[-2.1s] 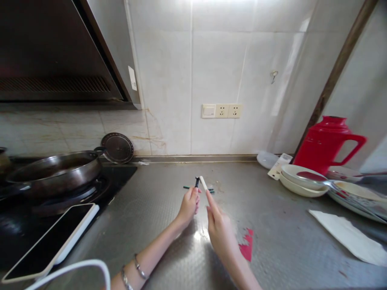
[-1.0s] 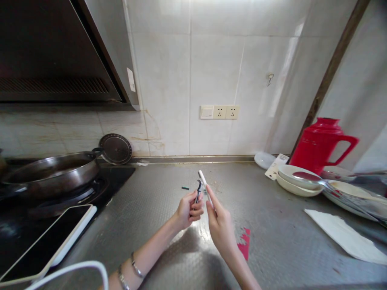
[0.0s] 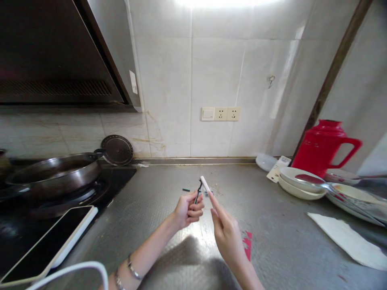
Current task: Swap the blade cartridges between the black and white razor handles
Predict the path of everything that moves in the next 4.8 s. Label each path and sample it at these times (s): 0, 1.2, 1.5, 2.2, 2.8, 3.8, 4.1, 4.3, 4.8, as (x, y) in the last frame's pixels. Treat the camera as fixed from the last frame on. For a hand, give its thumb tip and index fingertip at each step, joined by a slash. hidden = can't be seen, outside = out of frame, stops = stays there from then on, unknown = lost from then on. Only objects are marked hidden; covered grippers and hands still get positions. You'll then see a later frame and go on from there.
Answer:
black and silver razor handle: (197, 196) (192, 184) (194, 187) (191, 190) (192, 193) (192, 198) stops
white toothbrush: (211, 197) (206, 201) (201, 197) (211, 188) (212, 191) (211, 201) (210, 204) (211, 202) (209, 199)
left hand: (199, 191)/(197, 200) (194, 185)/(195, 189) (196, 189)/(197, 193) (196, 189)/(196, 194) (199, 193)/(193, 197) (203, 196)/(192, 203) stops
right hand: (213, 212)/(209, 194) (205, 198)/(201, 206) (201, 192)/(200, 204) (210, 186)/(205, 191) (211, 189)/(218, 199) (207, 199)/(213, 206) stops

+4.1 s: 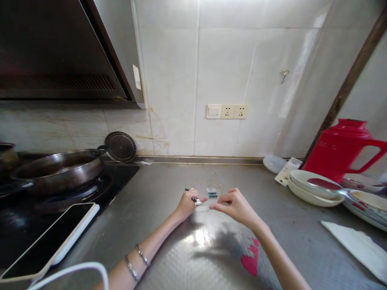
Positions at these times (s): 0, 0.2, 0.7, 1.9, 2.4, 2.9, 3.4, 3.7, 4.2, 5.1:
white toothbrush: (215, 207) (216, 205) (214, 201) hidden (215, 201) (213, 211) (212, 199) (211, 208) (203, 213) (202, 221)
left hand: (207, 200)/(195, 205) (207, 200)/(195, 206) (207, 199)/(196, 206) (206, 197)/(194, 204) (206, 199)/(195, 205) (206, 196)/(193, 203) (204, 194)/(197, 204) (205, 192)/(198, 204) (205, 190)/(196, 201) (209, 192)/(197, 203)

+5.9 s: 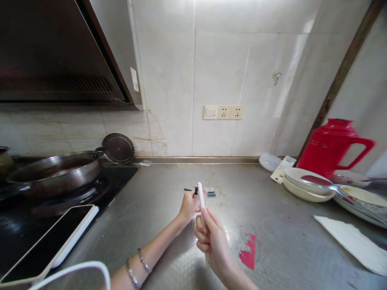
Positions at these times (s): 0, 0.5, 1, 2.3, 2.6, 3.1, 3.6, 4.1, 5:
black and silver razor handle: (195, 193) (198, 194) (197, 194) (197, 193) (196, 193) (192, 194) (192, 197) (194, 200) (195, 200)
white toothbrush: (203, 215) (205, 214) (207, 220) (205, 219) (204, 224) (221, 180) (212, 184) (210, 188) (212, 187)
left hand: (208, 191)/(197, 202) (210, 193)/(199, 205) (209, 191)/(200, 203) (209, 191)/(200, 204) (208, 191)/(199, 204) (198, 184)/(196, 196) (195, 186)/(196, 194) (197, 191)/(198, 198) (197, 192)/(199, 200)
right hand: (203, 207)/(199, 214) (204, 209)/(200, 216) (208, 209)/(205, 217) (205, 212)/(201, 220) (204, 213)/(203, 224) (213, 175)/(212, 182) (208, 181)/(207, 186) (205, 187)/(208, 194) (206, 186)/(207, 192)

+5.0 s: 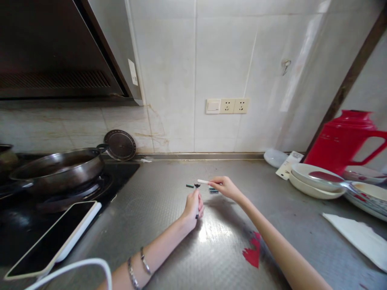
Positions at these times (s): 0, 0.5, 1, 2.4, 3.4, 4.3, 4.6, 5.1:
black and silver razor handle: (197, 197) (198, 197) (198, 197) (197, 196) (197, 197) (183, 183) (184, 184) (187, 185)
white toothbrush: (215, 184) (215, 185) (214, 185) (213, 184) (213, 184) (221, 186) (211, 200) (207, 206)
left hand: (199, 189)/(201, 197) (199, 189)/(200, 198) (201, 189)/(201, 198) (200, 188)/(201, 197) (199, 188)/(200, 197) (184, 176)/(185, 183) (185, 174)/(186, 183) (188, 176)/(189, 185)
right hand: (209, 183)/(209, 189) (208, 184)/(211, 191) (208, 184)/(208, 190) (208, 182)/(212, 191) (209, 183)/(210, 190) (216, 178)/(218, 188) (209, 189)/(211, 194) (205, 194)/(206, 196)

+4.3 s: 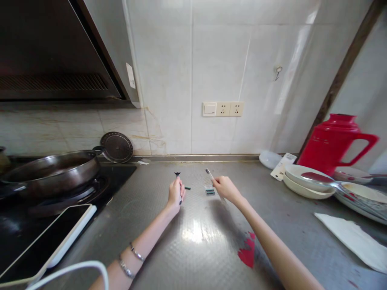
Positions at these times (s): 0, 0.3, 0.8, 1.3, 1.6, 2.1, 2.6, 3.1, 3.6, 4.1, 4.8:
black and silver razor handle: (179, 185) (180, 185) (183, 187) (184, 187) (185, 188) (188, 190) (189, 190) (189, 191) (189, 190) (190, 191) (186, 186)
white toothbrush: (216, 187) (207, 201) (202, 207) stops
dark razor blade cartridge: (210, 191) (210, 191) (210, 191) (210, 191) (210, 191) (210, 191) (210, 190) (210, 191) (209, 191) (209, 190) (202, 184)
left hand: (180, 177)/(181, 185) (182, 176)/(183, 185) (184, 178)/(185, 187) (186, 178)/(187, 188) (187, 179)/(188, 189) (190, 182)/(191, 192) (191, 182)/(192, 193) (192, 183)/(192, 193) (192, 183)/(192, 192) (192, 183)/(192, 193) (195, 185)/(194, 185)
right hand: (212, 180)/(213, 189) (205, 190)/(207, 195) (201, 196)/(203, 198) (200, 197)/(202, 200) (203, 189)/(207, 195) (213, 187)/(212, 188) (211, 190)/(209, 191) (210, 190)/(209, 192) (210, 190)/(209, 193) (211, 189)/(210, 192) (205, 184)/(202, 186)

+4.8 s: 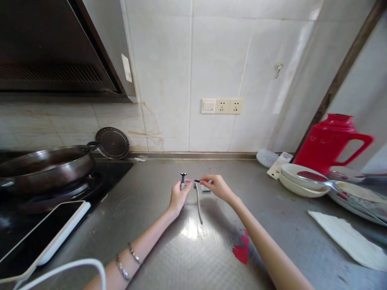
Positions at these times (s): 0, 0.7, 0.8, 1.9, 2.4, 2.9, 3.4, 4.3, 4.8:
black and silver razor handle: (183, 184) (182, 183) (181, 183) (178, 181) (187, 183) (192, 179) stops
dark razor blade cartridge: (198, 181) (194, 183) (194, 182) (193, 178) (192, 169) stops
left hand: (192, 183)/(190, 183) (191, 182)/(190, 184) (190, 181)/(189, 183) (176, 178)/(184, 179) (191, 182)/(189, 184) (196, 180)/(193, 180) stops
right hand: (201, 182)/(199, 183) (198, 184)/(195, 181) (199, 184)/(196, 181) (198, 180)/(196, 179) (197, 171)/(194, 169) stops

